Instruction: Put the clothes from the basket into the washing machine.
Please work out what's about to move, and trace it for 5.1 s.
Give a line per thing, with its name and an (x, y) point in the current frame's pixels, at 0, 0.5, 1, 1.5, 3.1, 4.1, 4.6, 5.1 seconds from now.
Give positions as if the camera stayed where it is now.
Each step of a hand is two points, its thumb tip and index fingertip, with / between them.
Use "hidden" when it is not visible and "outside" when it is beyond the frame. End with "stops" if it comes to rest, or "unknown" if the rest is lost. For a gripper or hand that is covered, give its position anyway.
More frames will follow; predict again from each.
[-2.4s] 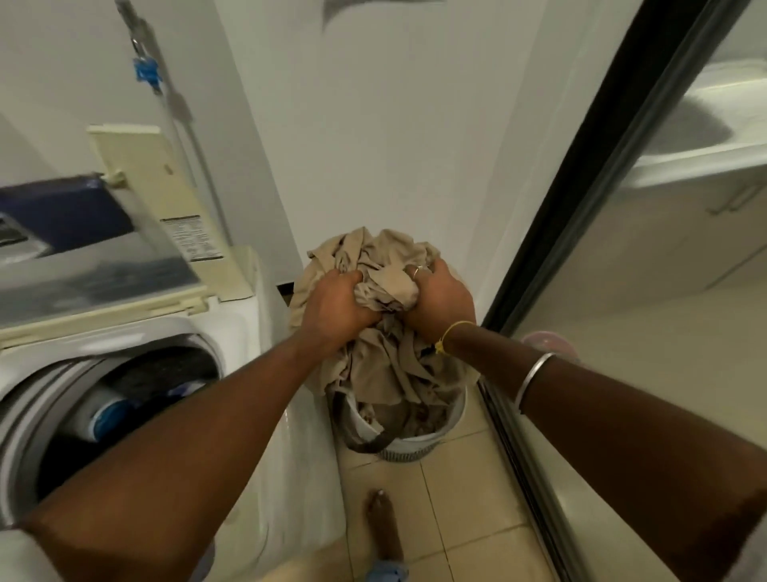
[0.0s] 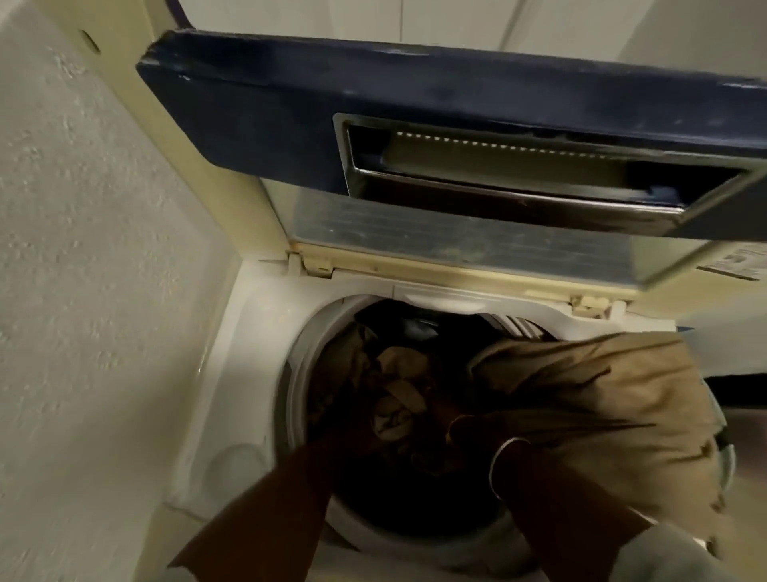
tan cloth: hidden hidden (529, 394) (514, 434) (494, 393) (407, 403) (412, 414) (418, 426)

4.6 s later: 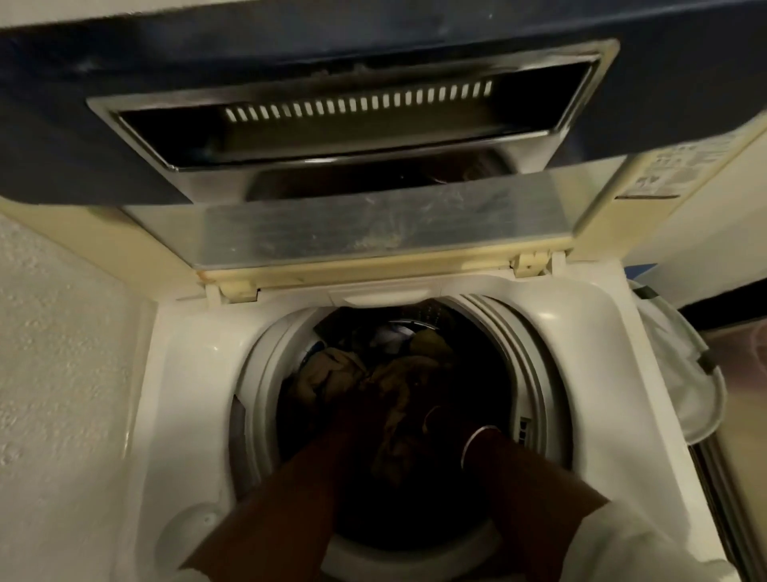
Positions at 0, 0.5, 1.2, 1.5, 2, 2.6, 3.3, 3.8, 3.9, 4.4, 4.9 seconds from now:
tan cloth: (393, 422) (401, 436) (376, 413) stops
cream patterned cloth: hidden (624, 384) (624, 384) (624, 384) (624, 384) (582, 363) (559, 374) (623, 359) (649, 353) outside outside

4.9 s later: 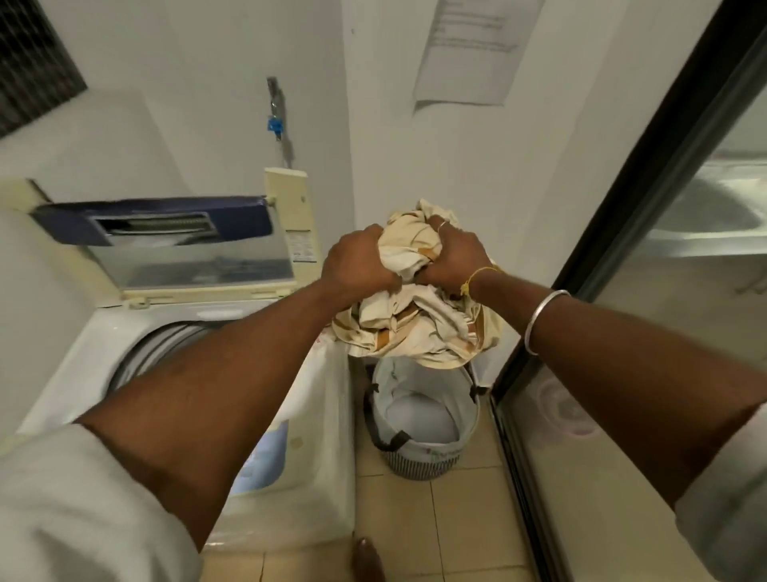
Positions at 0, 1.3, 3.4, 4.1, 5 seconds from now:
cream patterned cloth: (413, 294) (141, 318) (246, 391) (203, 369) (215, 371)
left hand: (400, 289)/(385, 244) (98, 310)/(88, 264) (210, 373)/(207, 364) (165, 356)/(172, 352) (155, 357)/(163, 357)
right hand: (407, 275)/(425, 217) (97, 301)/(137, 243) (227, 370)/(251, 368) (186, 349)/(202, 341) (236, 345)/(233, 350)

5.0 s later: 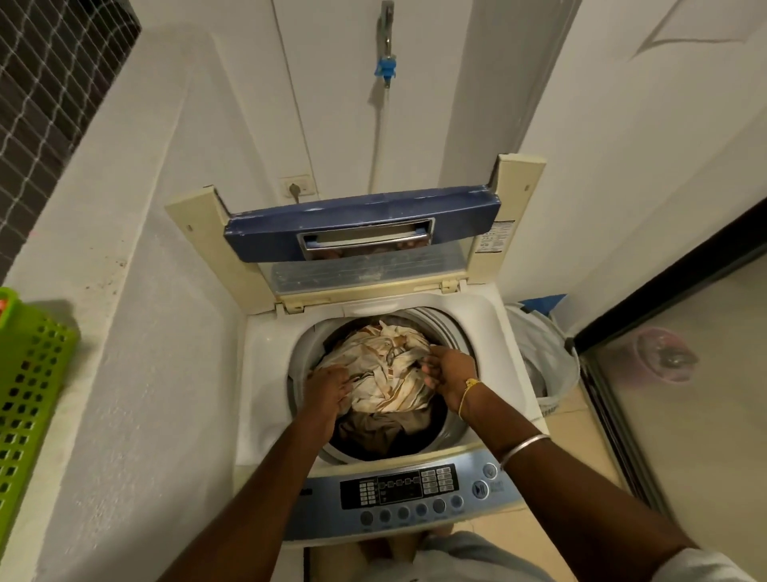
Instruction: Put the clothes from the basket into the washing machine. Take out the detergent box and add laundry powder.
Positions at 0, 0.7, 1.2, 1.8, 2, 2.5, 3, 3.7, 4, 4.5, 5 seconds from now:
left hand: (348, 371)/(352, 369) (512, 322)/(510, 306) (578, 334)/(563, 317) (496, 320)/(494, 306) (447, 328)/(445, 315) (372, 351)/(368, 340) (362, 333)/(362, 326) (364, 314)/(373, 317) (364, 317)/(368, 318) (369, 342)/(367, 338) (366, 341)/(371, 340)
right hand: (429, 352)/(423, 356) (526, 330)/(531, 318) (578, 332)/(592, 323) (505, 320)/(510, 308) (463, 327)/(461, 316) (393, 346)/(395, 340) (381, 332)/(380, 326) (393, 309)/(378, 309) (389, 316)/(380, 312) (393, 337)/(389, 328) (399, 328)/(387, 331)

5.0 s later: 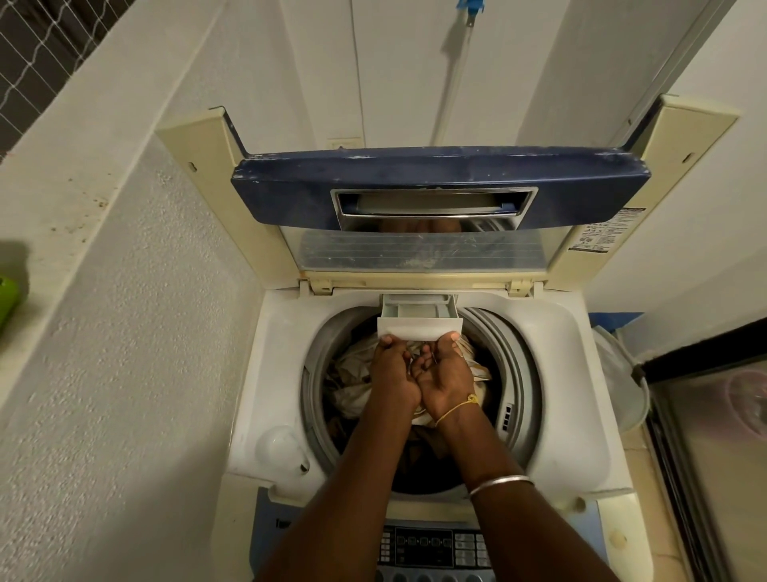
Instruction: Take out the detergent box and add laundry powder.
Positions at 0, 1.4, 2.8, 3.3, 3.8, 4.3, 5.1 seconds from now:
white detergent drawer: (419, 317) (396, 327) hidden outside outside outside hidden
left hand: (403, 341)/(408, 340) (359, 360)/(364, 345) unknown
right hand: (446, 332)/(430, 332) (430, 346)/(417, 328) outside outside outside outside outside

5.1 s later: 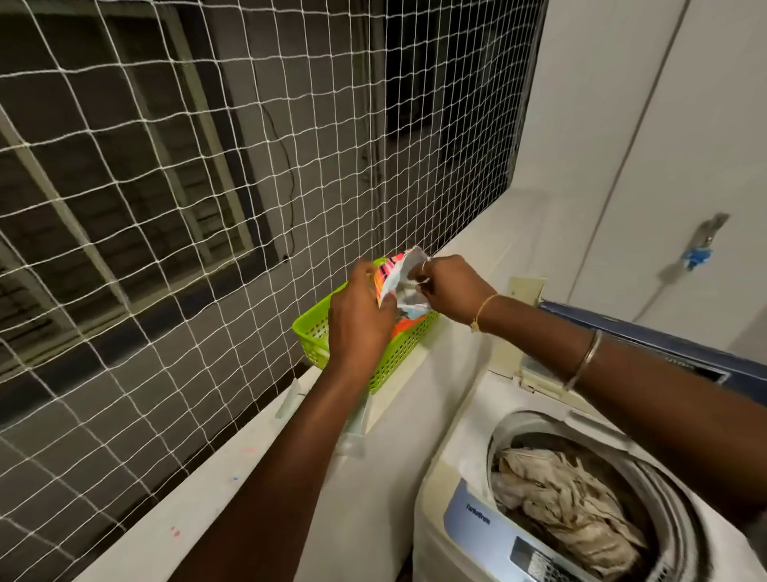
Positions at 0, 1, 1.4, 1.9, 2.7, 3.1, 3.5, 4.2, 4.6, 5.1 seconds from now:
colorful laundry powder bag: (401, 288) (387, 296) (390, 295) (391, 293) (401, 290) (404, 286) (405, 286) (399, 289) stops
small spoon: hidden hidden hidden hidden (418, 289) (433, 281) (443, 277) (458, 272) (427, 299) (342, 383)
left hand: (392, 294)/(377, 270) (381, 304)/(366, 282) (383, 299)/(366, 280) (384, 295)/(371, 280) (391, 293)/(379, 280) (391, 296)/(384, 283) (391, 311)/(388, 297) (384, 327)/(395, 315) (340, 344)/(352, 326) (280, 381)/(294, 365)
right hand: (424, 287)/(413, 277) (399, 307)/(406, 281) (420, 293)/(410, 279) (407, 278)/(409, 281) (436, 287)/(428, 289) (468, 276)/(461, 277) (486, 270)/(478, 271) (502, 263)/(494, 264) (467, 293)/(459, 297) (391, 377)/(381, 381)

